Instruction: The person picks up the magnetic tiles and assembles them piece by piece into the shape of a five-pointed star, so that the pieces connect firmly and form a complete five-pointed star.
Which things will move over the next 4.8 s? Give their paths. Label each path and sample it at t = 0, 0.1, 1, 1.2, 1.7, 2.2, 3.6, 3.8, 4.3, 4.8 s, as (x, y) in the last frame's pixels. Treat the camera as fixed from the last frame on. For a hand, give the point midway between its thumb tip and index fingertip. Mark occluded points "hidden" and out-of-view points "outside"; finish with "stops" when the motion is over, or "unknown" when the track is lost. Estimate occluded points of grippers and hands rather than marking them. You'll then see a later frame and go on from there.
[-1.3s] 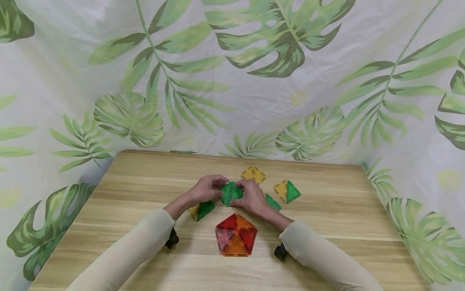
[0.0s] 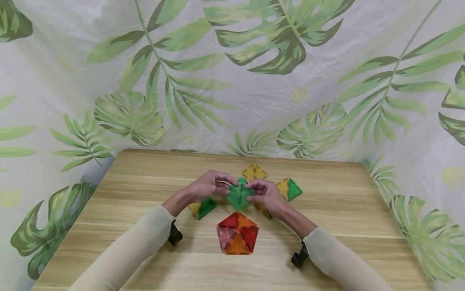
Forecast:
green triangle tile pair: (240, 195) (243, 197) (247, 211) (248, 212) (249, 214) (249, 218) stops
left hand: (225, 188) (227, 190) (234, 203) (236, 205) (236, 204) (214, 191) (187, 199) stops
right hand: (237, 192) (240, 195) (245, 210) (245, 211) (246, 209) (235, 196) (205, 202) stops

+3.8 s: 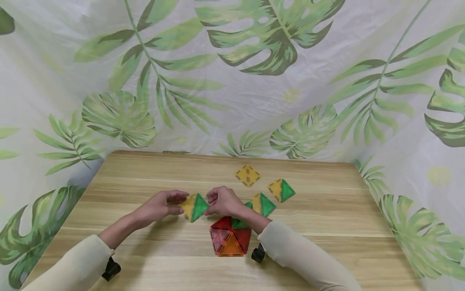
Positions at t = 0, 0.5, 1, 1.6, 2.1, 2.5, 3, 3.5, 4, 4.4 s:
yellow-green triangle tile pair: (195, 207) (197, 205) (197, 205) (200, 205) (211, 205) (217, 207) (220, 213) stops
left hand: (180, 201) (181, 200) (182, 201) (185, 199) (195, 201) (200, 204) (203, 211) (204, 215) (201, 203) (214, 206)
right hand: (197, 205) (198, 202) (197, 203) (200, 202) (210, 199) (215, 200) (218, 206) (217, 209) (223, 198) (237, 214)

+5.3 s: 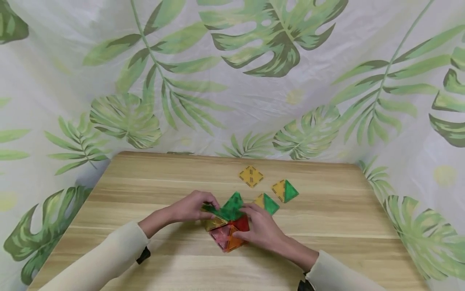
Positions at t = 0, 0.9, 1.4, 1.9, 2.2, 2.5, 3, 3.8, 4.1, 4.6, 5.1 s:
red and orange pentagonal tile base: (231, 231) (225, 226) (225, 224) stops
green triangle tile pair: (232, 207) (211, 204) (206, 207) stops
yellow-green triangle tile pair: (215, 217) (205, 227) stops
left hand: (209, 214) (199, 222) (201, 225) (212, 199) (220, 176) (225, 172) (227, 172) (234, 175) (234, 175) (235, 173) (231, 171)
right hand: (228, 220) (211, 212) (211, 211) (226, 192) (243, 179) (247, 175) (247, 175) (243, 177) (243, 177) (243, 176) (240, 174)

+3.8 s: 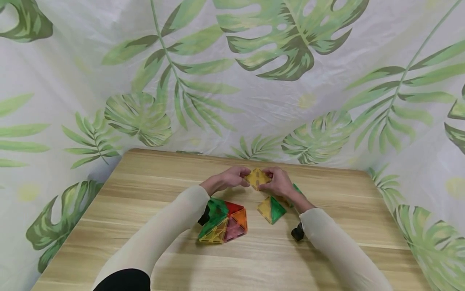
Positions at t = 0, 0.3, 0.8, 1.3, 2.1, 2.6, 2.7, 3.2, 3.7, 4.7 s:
red and orange pentagonal tile base: (232, 222) (232, 222) (232, 222) (232, 222) (232, 222) (232, 222) (232, 222) (232, 222) (233, 226) (239, 211)
green triangle tile pair: (216, 208) (216, 208) (216, 208) (216, 208) (216, 208) (216, 208) (216, 208) (216, 208) (214, 206) (213, 218)
yellow-green triangle tile pair: (213, 230) (213, 230) (213, 230) (213, 230) (213, 230) (213, 230) (213, 230) (213, 230) (213, 229) (227, 238)
yellow triangle tile pair: (257, 179) (257, 179) (256, 180) (253, 179) (239, 194) (236, 197) (235, 197) (235, 200) (233, 198) (229, 201)
left hand: (241, 177) (242, 176) (242, 175) (239, 172) (226, 187) (223, 191) (223, 191) (221, 194) (226, 188) (222, 192)
right hand: (251, 178) (251, 179) (250, 177) (248, 176) (236, 190) (231, 194) (231, 194) (231, 197) (226, 210) (217, 239)

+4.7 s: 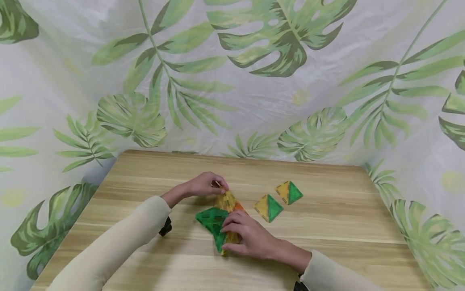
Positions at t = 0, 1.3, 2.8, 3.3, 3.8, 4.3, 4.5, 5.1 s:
green triangle tile pair: (209, 218) (218, 232) stops
yellow-green triangle tile pair: (224, 238) (243, 228) stops
yellow triangle tile pair: (225, 200) (210, 215) stops
yellow-green triangle tile pair: (268, 208) (268, 208) (266, 207) (266, 207) (266, 207) (266, 203) (264, 199) (245, 197)
left hand: (218, 191) (206, 195) (249, 200) (251, 201) (251, 200) (251, 194) (248, 192) (229, 190)
right hand: (213, 239) (238, 217) (262, 208) (260, 209) (258, 210) (258, 202) (257, 198) (240, 194)

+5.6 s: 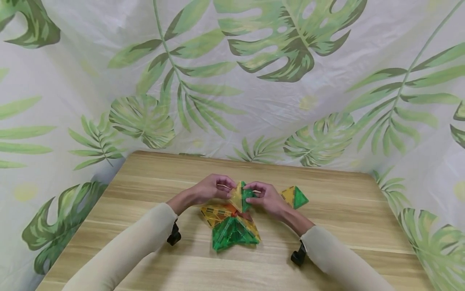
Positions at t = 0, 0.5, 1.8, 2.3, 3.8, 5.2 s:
yellow-green triangle tile pair: (242, 196) (235, 196) (231, 199) (233, 202) stops
yellow-green triangle tile pair: (295, 196) (295, 196) (295, 196) (295, 196) (292, 196) (278, 198)
left hand: (225, 192) (219, 192) (216, 188) (236, 177) (267, 193) (264, 194)
right hand: (236, 194) (229, 192) (231, 196) (251, 194) (284, 197) (271, 198)

